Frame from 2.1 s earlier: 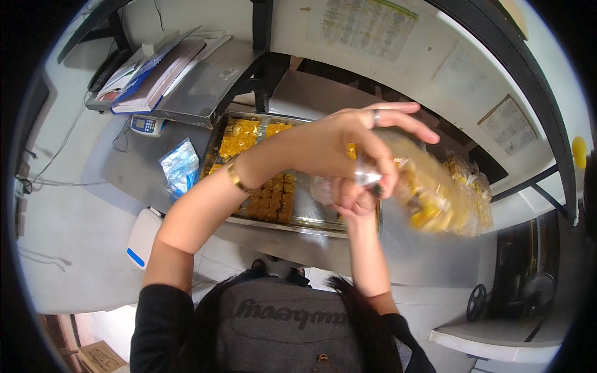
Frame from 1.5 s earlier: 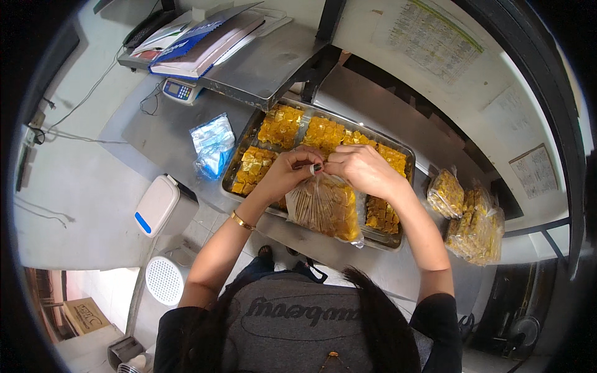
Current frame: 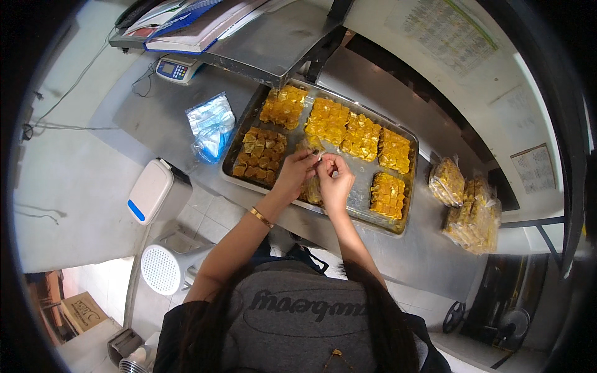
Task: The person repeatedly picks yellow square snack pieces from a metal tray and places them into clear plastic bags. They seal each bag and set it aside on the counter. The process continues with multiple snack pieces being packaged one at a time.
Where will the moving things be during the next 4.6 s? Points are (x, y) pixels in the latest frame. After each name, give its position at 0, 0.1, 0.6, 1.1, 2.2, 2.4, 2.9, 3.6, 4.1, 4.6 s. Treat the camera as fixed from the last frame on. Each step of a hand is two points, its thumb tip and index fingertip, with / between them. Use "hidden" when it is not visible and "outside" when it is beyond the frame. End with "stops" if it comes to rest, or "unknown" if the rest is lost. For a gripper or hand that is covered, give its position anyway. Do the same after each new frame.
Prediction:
filled clear bag of yellow snacks: (313, 177) (314, 178) (316, 178) (318, 181) (460, 173) (454, 173) (456, 179) stops
clear plastic bag: hidden hidden hidden hidden hidden hidden hidden hidden (206, 131) (234, 146)
left hand: (315, 156)/(318, 154) (316, 155)/(320, 155) (317, 159)/(315, 158) (317, 162)/(320, 158) (374, 163)/(385, 153) (278, 163)/(286, 152) (208, 178)/(210, 166) (220, 159)/(200, 143) (206, 143)/(193, 127) (193, 132)/(176, 110)
right hand: (323, 162)/(325, 159) (324, 162)/(327, 158) (325, 161)/(326, 157) (329, 156)/(325, 159) (471, 187)/(470, 181) (468, 177)/(464, 177) (422, 152)/(421, 143) (225, 143)/(224, 138) (223, 132)/(218, 128) (270, 128)/(263, 119)

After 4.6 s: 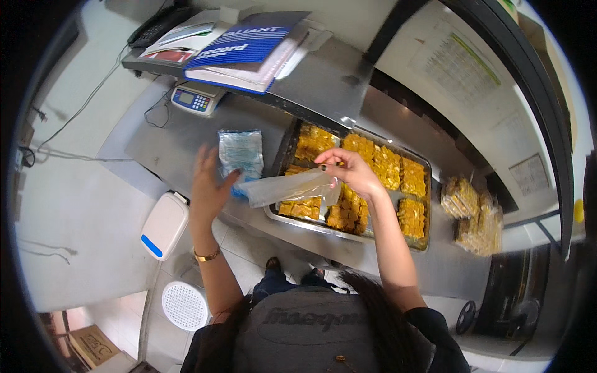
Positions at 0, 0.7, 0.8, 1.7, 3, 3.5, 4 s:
clear plastic bag: (289, 188) (346, 206) (354, 210) (404, 212) (393, 211) (394, 223) (379, 217)
left hand: (240, 173)/(215, 148) (358, 178)/(355, 176) (363, 177)/(361, 175) (404, 216)/(405, 213) (376, 206)/(377, 203) (383, 200)/(381, 197) (361, 198)/(364, 194)
right hand: (324, 170)/(316, 162) (367, 207)/(364, 201) (379, 208)/(375, 202) (409, 211)/(408, 212) (459, 203)/(458, 214) (394, 206)/(394, 201) (387, 212)/(390, 205)

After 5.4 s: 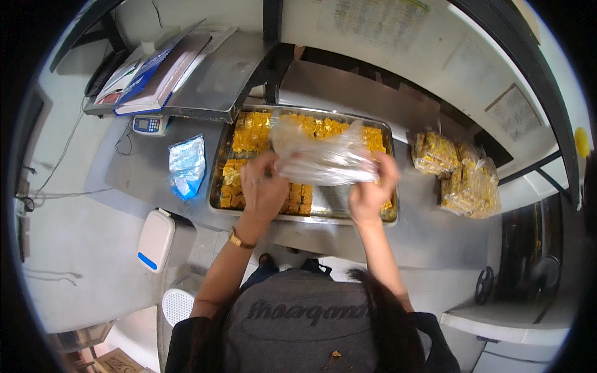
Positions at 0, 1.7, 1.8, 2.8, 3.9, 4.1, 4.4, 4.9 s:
clear plastic bag: (322, 154) (290, 183) (290, 183) (297, 175) (296, 179) (306, 172) (321, 167) (330, 167)
stack of yellow square snacks: (385, 198) (360, 192) (360, 192) (324, 203) (299, 180) (309, 169) (324, 163) (329, 157)
left hand: (286, 169)/(285, 155) (272, 204)/(269, 194) (272, 204)/(269, 194) (283, 196)/(282, 178) (333, 185)/(338, 174) (343, 194)/(351, 185) (337, 203)/(339, 193) (333, 222)/(337, 212)
right hand: (353, 170)/(349, 161) (363, 190)/(377, 192) (362, 189)/(375, 191) (337, 192)/(330, 191) (304, 187)/(310, 175) (315, 180)/(321, 169) (334, 167)/(336, 159) (337, 160)/(339, 152)

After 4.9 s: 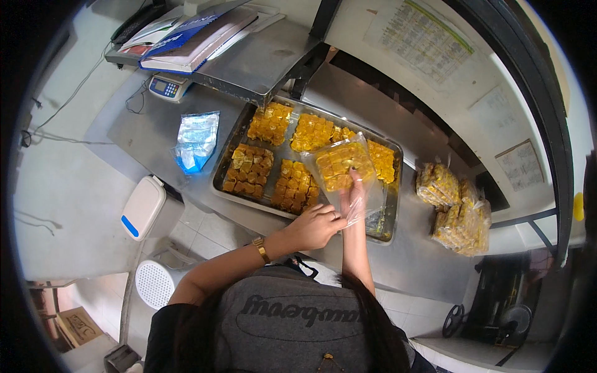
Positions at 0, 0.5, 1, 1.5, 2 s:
clear plastic bag: (343, 175) (336, 188) (295, 177) (307, 179) (301, 181)
stack of yellow square snacks: (343, 165) (313, 193) (296, 191) (305, 191) (299, 194)
left hand: (335, 230)/(341, 221) (351, 170)/(356, 165) (298, 138)/(304, 136) (291, 170)/(293, 161) (284, 193)/(289, 167)
right hand: (351, 170)/(353, 163) (317, 190)/(324, 169) (326, 198)/(330, 158) (314, 162)/(313, 155) (296, 174)/(298, 173)

